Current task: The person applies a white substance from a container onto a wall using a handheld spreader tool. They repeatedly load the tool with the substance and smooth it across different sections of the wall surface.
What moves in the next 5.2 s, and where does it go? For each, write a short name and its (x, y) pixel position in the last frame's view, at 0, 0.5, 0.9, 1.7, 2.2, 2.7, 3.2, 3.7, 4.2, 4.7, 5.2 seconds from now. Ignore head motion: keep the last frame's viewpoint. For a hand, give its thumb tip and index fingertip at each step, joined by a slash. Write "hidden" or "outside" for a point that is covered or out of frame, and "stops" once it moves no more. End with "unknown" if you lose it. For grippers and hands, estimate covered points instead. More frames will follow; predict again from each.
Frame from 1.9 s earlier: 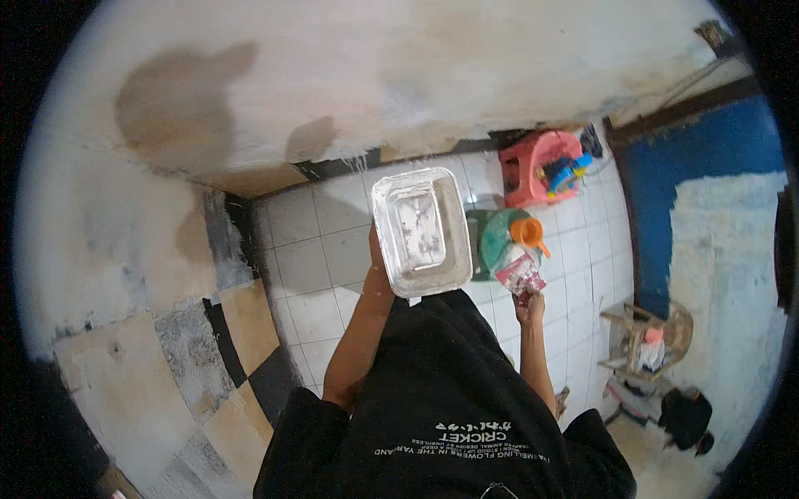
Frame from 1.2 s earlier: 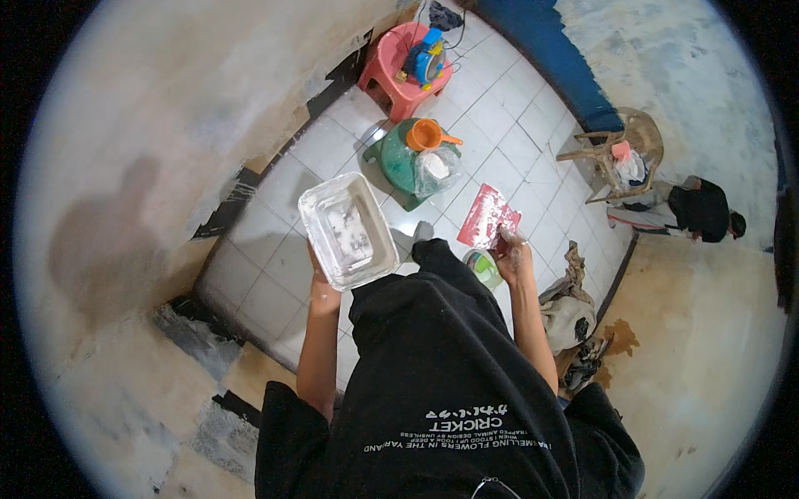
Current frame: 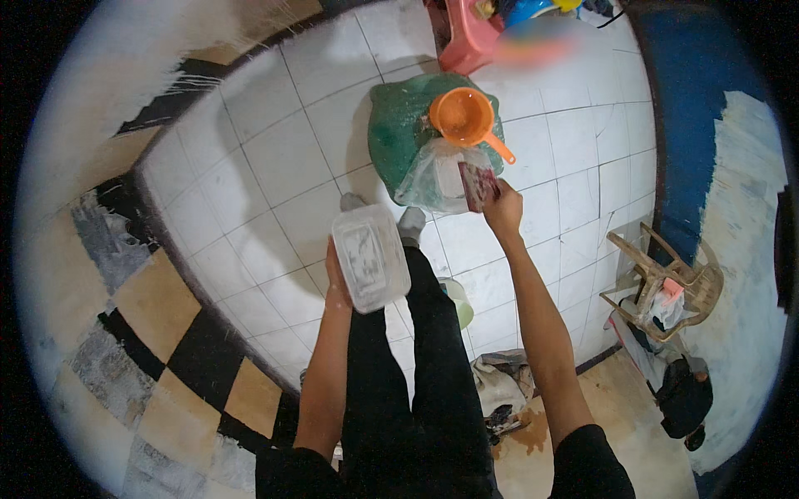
white rectangular plastic container: (371, 257) (399, 200) (406, 200) (375, 203) (413, 191) (410, 202) (412, 206) (389, 208) (388, 207) (385, 196) (392, 197)
red plastic spreader: (478, 186) (458, 170) (460, 171) (478, 182) (449, 189) (425, 194) (440, 204) (473, 173) (459, 173) stops
left hand: (328, 234)/(363, 223) (371, 170)/(396, 173) (380, 169)/(397, 173) (337, 191)/(362, 179) (374, 170)/(398, 163) (377, 179)/(402, 170) (381, 181)/(403, 176) (356, 188)/(370, 189) (341, 186)/(368, 181) (342, 186)/(367, 179) (348, 182)/(372, 177)
right hand: (488, 186)/(491, 189) (470, 169)/(473, 173) (470, 173)/(473, 176) (490, 180)/(486, 181) (462, 202)/(463, 192) (433, 208)/(434, 201) (455, 218)/(456, 216) (488, 176)/(487, 176) (470, 176)/(470, 174) stops

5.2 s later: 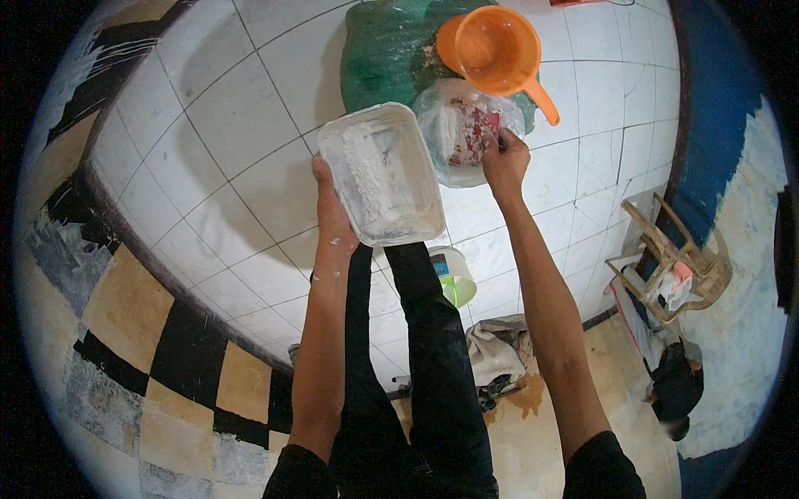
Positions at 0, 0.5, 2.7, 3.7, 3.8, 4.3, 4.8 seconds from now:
white rectangular plastic container: (382, 175) (390, 175) (426, 169) (416, 170) (397, 167) (359, 196) (371, 188)
red plastic spreader: (473, 132) (472, 133) (460, 184) (518, 200) (556, 182) (478, 132) (480, 133)
left hand: (312, 159)/(351, 143) (322, 158)/(355, 142) (353, 153)/(407, 132) (345, 157)/(387, 133) (326, 160)/(367, 135) (293, 191)/(328, 167) (303, 183)/(338, 159)
right hand: (490, 137)/(489, 138) (485, 139)/(485, 130) (468, 214)/(474, 193) (541, 227)/(542, 213) (572, 205)/(570, 197) (493, 127)/(494, 131) (494, 133)/(489, 134)

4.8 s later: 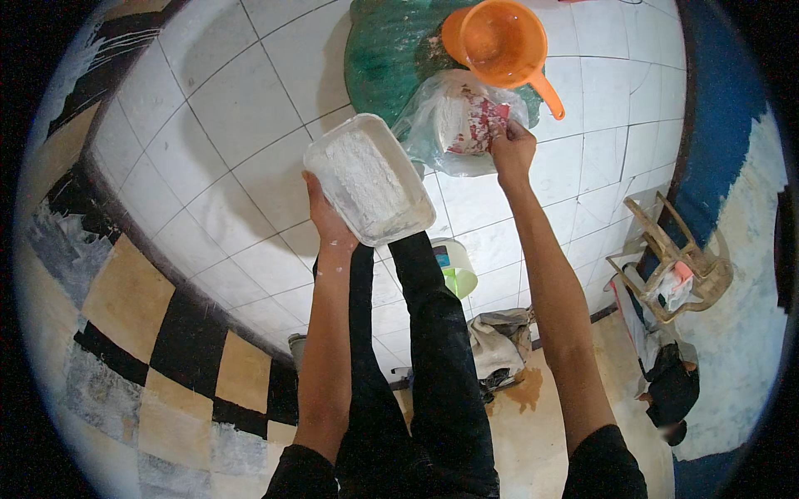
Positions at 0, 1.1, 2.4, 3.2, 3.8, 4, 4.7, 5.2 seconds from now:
white rectangular plastic container: (370, 178) (417, 156) (427, 152) (368, 171) (365, 165) (371, 153) (419, 152) (412, 162)
red plastic spreader: (481, 125) (462, 162) (411, 167) (484, 124) (484, 132) (507, 144) (447, 170) (458, 151)
left hand: (301, 172)/(336, 149) (341, 132)/(387, 109) (348, 151)/(392, 123) (297, 163)/(334, 141) (295, 157)/(332, 133) (305, 142)/(340, 122) (346, 135)/(394, 112) (334, 140)/(386, 114)
right hand: (494, 125)/(490, 125) (460, 191)/(464, 172) (445, 216)/(442, 193) (493, 126)/(492, 127) (500, 139)/(494, 135) (526, 154)/(520, 154) (456, 189)/(462, 168) (488, 167)/(500, 144)

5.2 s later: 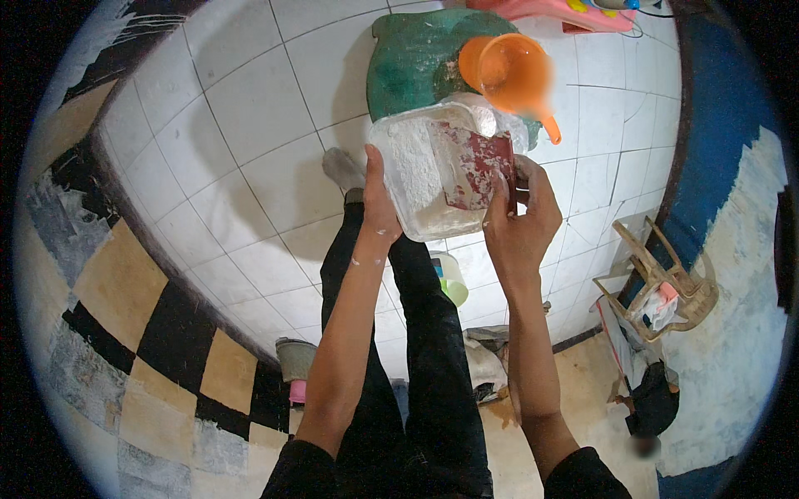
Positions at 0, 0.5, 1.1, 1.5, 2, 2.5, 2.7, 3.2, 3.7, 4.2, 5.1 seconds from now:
white rectangular plastic container: (431, 172) (429, 162) (374, 170) (375, 160) (392, 146) (393, 151) (393, 150) (396, 149) (399, 147) (416, 163) (397, 148)
red plastic spreader: (473, 166) (473, 160) (408, 155) (414, 141) (439, 122) (439, 127) (438, 126) (442, 127) (445, 127) (453, 153) (438, 130)
orange water dipper: (511, 74) (511, 74) (503, 71) (543, 101) (581, 139) (577, 147) (573, 146) (573, 144) (579, 139) (575, 118) (576, 137)
left hand: (367, 144)/(409, 127) (362, 139)/(403, 127) (304, 164)/(342, 140) (303, 156)/(342, 129) (306, 150)/(348, 116) stops
right hand: (498, 181)/(509, 162) (561, 154)/(557, 153) (529, 90)/(528, 106) (558, 145)/(550, 165) (574, 215)/(570, 207) (570, 223)/(569, 216) (568, 224)/(566, 219) (569, 221)/(569, 213) (573, 220)/(574, 210) (572, 204)/(574, 192) (572, 218)/(575, 206)

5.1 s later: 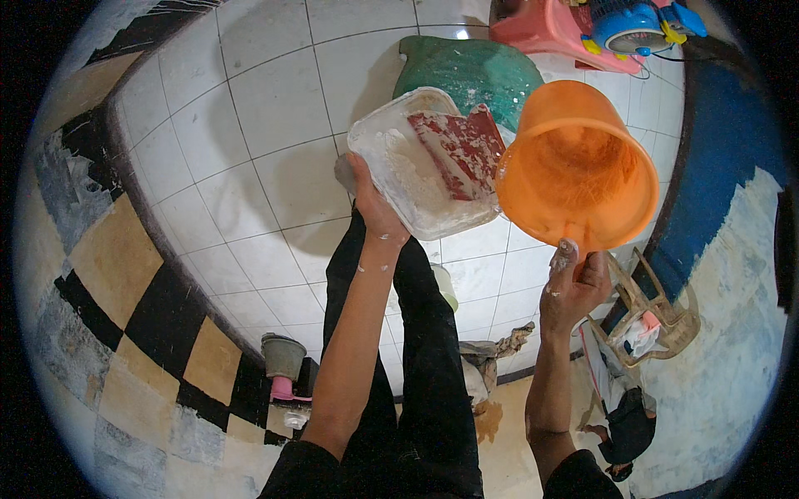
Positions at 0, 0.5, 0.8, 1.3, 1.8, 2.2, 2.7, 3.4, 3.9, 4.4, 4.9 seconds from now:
white rectangular plastic container: (422, 163) (428, 172) (420, 184) (381, 201) (387, 202) (390, 219) (320, 377) outside hidden hidden hidden
red plastic spreader: (459, 152) (464, 164) (460, 183) (422, 198) (436, 203) (443, 217) (421, 402) hidden hidden hidden hidden
orange water dipper: (577, 172) (579, 174) (586, 161) (537, 108) (522, 105) (514, 140) stops
left hand: (344, 155)/(384, 130) (354, 158)/(389, 136) (350, 165)/(385, 146) (307, 187)/(346, 161) (301, 188)/(344, 160) (290, 202)/(346, 166) (150, 378)/(261, 242) unknown
right hand: (567, 239)/(569, 229) (568, 242)/(564, 242) (595, 224)/(567, 231) (563, 127)/(548, 144) (549, 125)/(535, 140) (554, 146)/(557, 135) (455, 474)/(468, 362) unknown

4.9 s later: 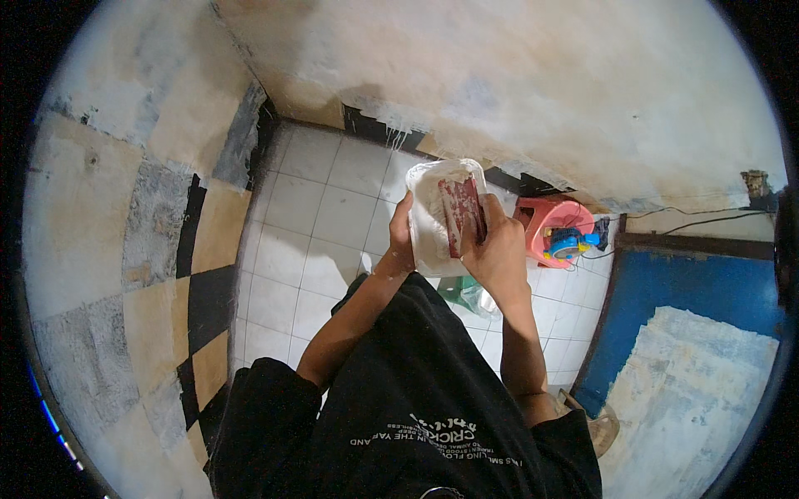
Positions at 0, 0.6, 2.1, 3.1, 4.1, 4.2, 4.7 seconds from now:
white rectangular plastic container: (444, 217) (437, 182) (377, 174) (381, 176) stops
red plastic spreader: (461, 215) (451, 174) (379, 163) (387, 160) (385, 173) (383, 174) (377, 166)
left hand: (409, 190)/(444, 180) (405, 151)/(443, 149) (342, 138)/(386, 142) (347, 141)/(390, 143) stops
right hand: (476, 223)/(479, 211) (466, 181)/(472, 173) (392, 175)/(398, 163) (396, 168)/(403, 160) (398, 179)/(404, 171) (393, 182)/(399, 173) (384, 178)/(390, 167)

